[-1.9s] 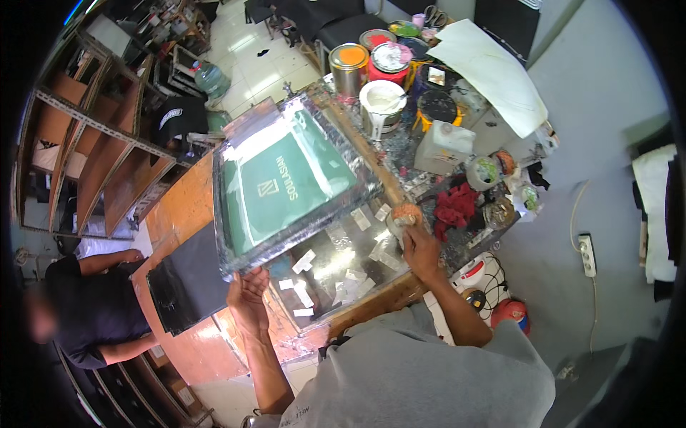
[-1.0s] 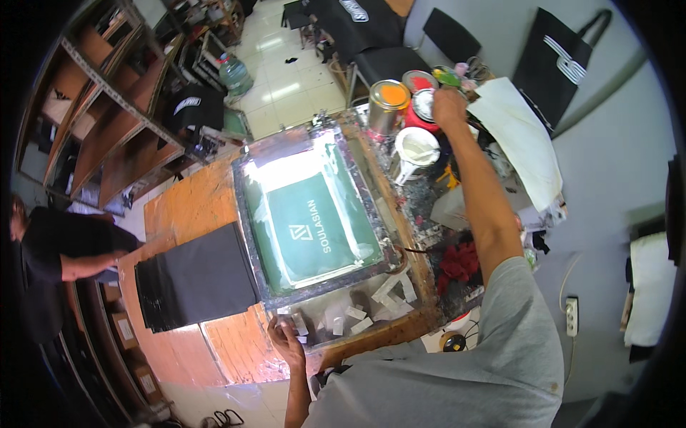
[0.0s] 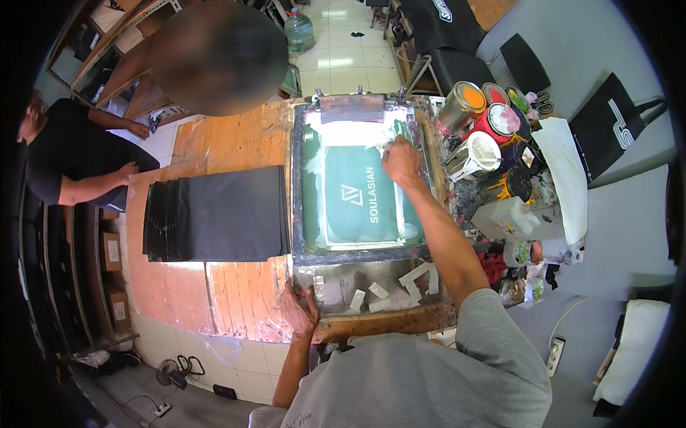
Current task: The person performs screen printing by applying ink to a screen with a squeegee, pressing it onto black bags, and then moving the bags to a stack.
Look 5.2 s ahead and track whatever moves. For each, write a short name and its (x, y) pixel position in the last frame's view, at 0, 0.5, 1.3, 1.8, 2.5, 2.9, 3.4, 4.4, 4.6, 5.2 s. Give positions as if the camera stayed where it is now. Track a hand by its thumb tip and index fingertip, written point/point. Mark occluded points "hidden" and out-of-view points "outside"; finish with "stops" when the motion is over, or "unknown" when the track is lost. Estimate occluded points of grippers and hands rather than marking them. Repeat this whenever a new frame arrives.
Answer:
small white wiping rag: (384, 143) (391, 152) (391, 152) (391, 152) (391, 152) (371, 159) (365, 155) (335, 186) (365, 216) (346, 197)
translucent plastic solvent jug: (504, 219) (504, 219) (440, 189) (447, 202) (501, 222) stops
left hand: (309, 289)/(288, 278) (307, 288)/(286, 275) (307, 287)/(289, 275) (306, 288)/(288, 276) (284, 275)/(267, 266) stops
right hand: (387, 152)/(387, 149) (496, 231)/(527, 236) (425, 189)/(442, 155) (441, 203)/(459, 173) (443, 191)/(444, 180) (385, 171)/(376, 168) (374, 159)/(363, 154) (341, 189)/(338, 191) (372, 215)/(371, 218) (357, 206)/(346, 203)

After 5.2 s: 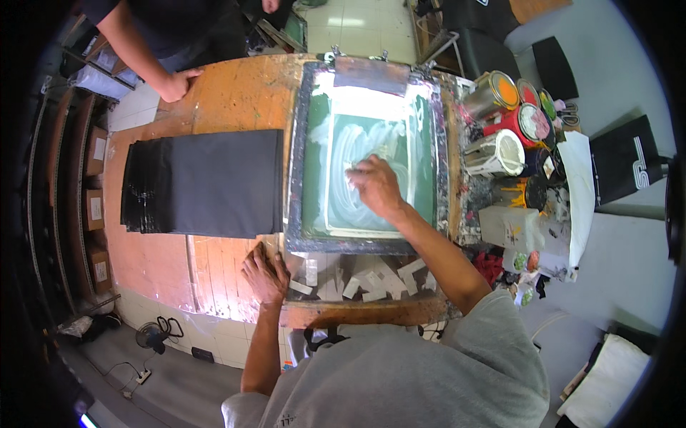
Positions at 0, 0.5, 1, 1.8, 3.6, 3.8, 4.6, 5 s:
small white wiping rag: (353, 174) (385, 126) (357, 201) (332, 188) (379, 169) (365, 220) hidden hidden
right hand: (362, 183)/(350, 178) (392, 130)/(382, 126) (367, 205)/(358, 207) (339, 187)/(329, 192) (384, 175)/(373, 170) (373, 224)/(361, 223) (576, 239)/(583, 231) (474, 274)/(478, 265)

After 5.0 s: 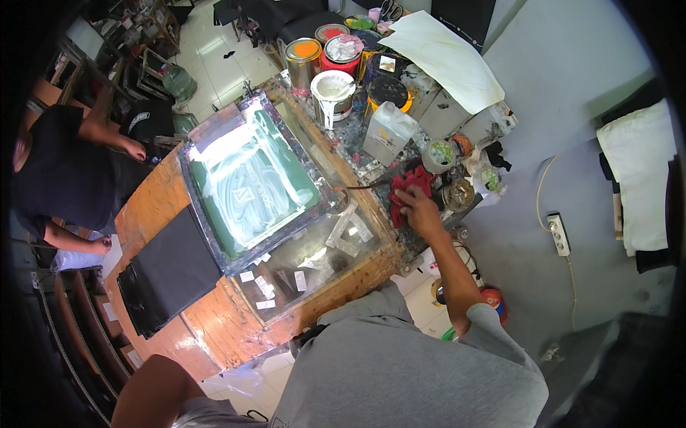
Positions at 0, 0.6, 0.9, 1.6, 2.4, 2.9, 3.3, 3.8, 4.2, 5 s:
green screen printing frame: (255, 184) (255, 184) (255, 184) (246, 172) stops
red cloth: (411, 193) (395, 213) (364, 235) (364, 202) (345, 237) (306, 231) hidden hidden hidden hidden
brown tape roll: (337, 197) (337, 197) (337, 197) (367, 168) stops
right hand: (408, 201)/(404, 191) (415, 197)/(417, 204) (375, 253)/(376, 246) (364, 194)/(369, 184) (357, 236)/(354, 225) (312, 228)/(304, 219) (277, 184)/(267, 182) (258, 193)/(252, 189) (266, 195)/(260, 192) (261, 189)/(256, 186)

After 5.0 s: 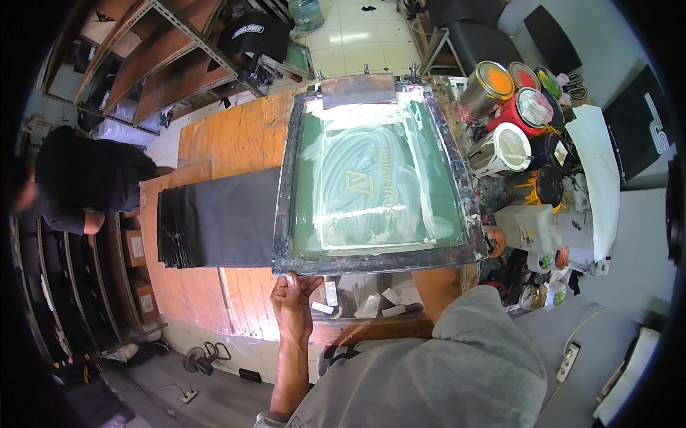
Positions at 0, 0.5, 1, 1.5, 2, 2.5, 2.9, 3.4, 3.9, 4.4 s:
green screen printing frame: (375, 179) (377, 180) (377, 179) (377, 181) (382, 171) (380, 139) (375, 149) (365, 169) (373, 180) (372, 181)
large white sheet: (598, 177) (598, 177) (598, 177) (598, 177) (598, 177) (588, 210) (455, 223) (377, 230) (376, 242) (388, 278)
left hand: (288, 275)/(301, 266) (291, 273)/(300, 272) (292, 274)/(300, 280) (285, 271)/(296, 266) (256, 246)/(278, 243) (237, 202)/(255, 192) (239, 178)/(259, 171) (261, 213)/(279, 215) (284, 253)/(297, 256) (326, 268)/(332, 265)
right hand: (382, 198)/(375, 189) (404, 222)/(397, 212) (390, 212)/(384, 204) (381, 200)/(375, 191) (520, 279)/(532, 272) (598, 295)/(609, 289) (395, 294)/(377, 285) (336, 292)/(324, 271) (346, 273)/(347, 244) (364, 125)/(348, 105)

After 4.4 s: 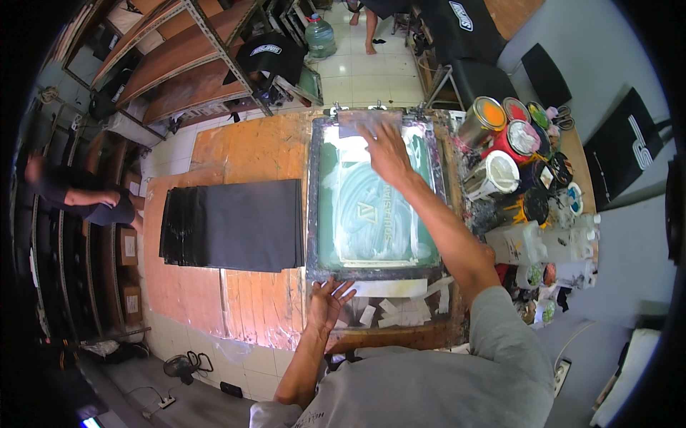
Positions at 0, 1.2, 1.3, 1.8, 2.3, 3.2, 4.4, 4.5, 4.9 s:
squeegee: (369, 124) (362, 136) (363, 127) (385, 133) (385, 156) (369, 126) (378, 146) (375, 156) (375, 185)
left hand: (327, 278)/(332, 277) (332, 291)/(331, 286) (331, 291)/(330, 286) (327, 290)/(327, 288) (328, 289)/(330, 282) (329, 290)/(331, 283) (339, 280)/(345, 281) (341, 279)/(346, 281) (343, 276)/(346, 274)
right hand: (373, 149)/(361, 129) (369, 137)/(361, 128) (370, 132)/(362, 123) (388, 135)/(383, 128) (391, 162)/(383, 152) (370, 133)/(367, 122) (386, 151)/(380, 139) (380, 159)/(375, 152) (382, 189)/(374, 184)

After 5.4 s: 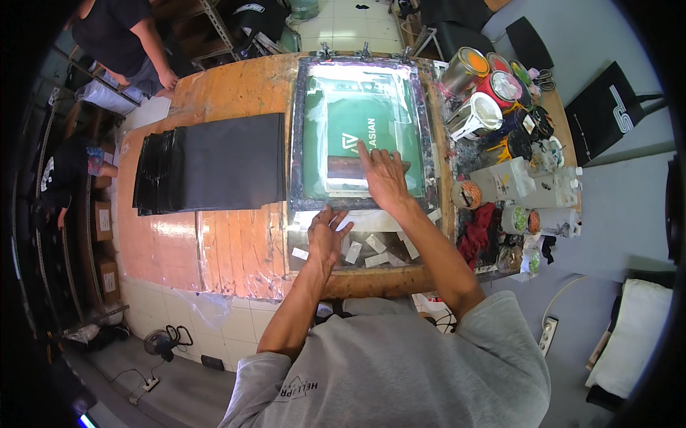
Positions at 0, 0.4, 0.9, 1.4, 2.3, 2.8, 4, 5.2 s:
green screen printing frame: (359, 134) (359, 134) (359, 134) (359, 134) (359, 134) (359, 134) (366, 117) (360, 116)
squeegee: (364, 167) (364, 164) (359, 94) (364, 175) (356, 94) (358, 63) (365, 55) (365, 55)
large white sheet: (362, 221) (362, 221) (362, 221) (362, 221) (362, 221) (362, 221) (496, 249) (600, 182)
left hand: (326, 207)/(331, 208) (324, 212)/(329, 211) (325, 215)/(329, 218) (325, 210)/(331, 213) (327, 212)/(327, 214) (324, 214)/(326, 216) (279, 154)/(311, 168) (276, 169)/(295, 177)
right hand: (377, 170)/(360, 144) (374, 168)/(356, 147) (367, 99)/(353, 82) (370, 180)/(353, 153) (360, 100)/(348, 79) (359, 63)/(354, 42) (550, 230)/(558, 220) (624, 221)/(631, 229)

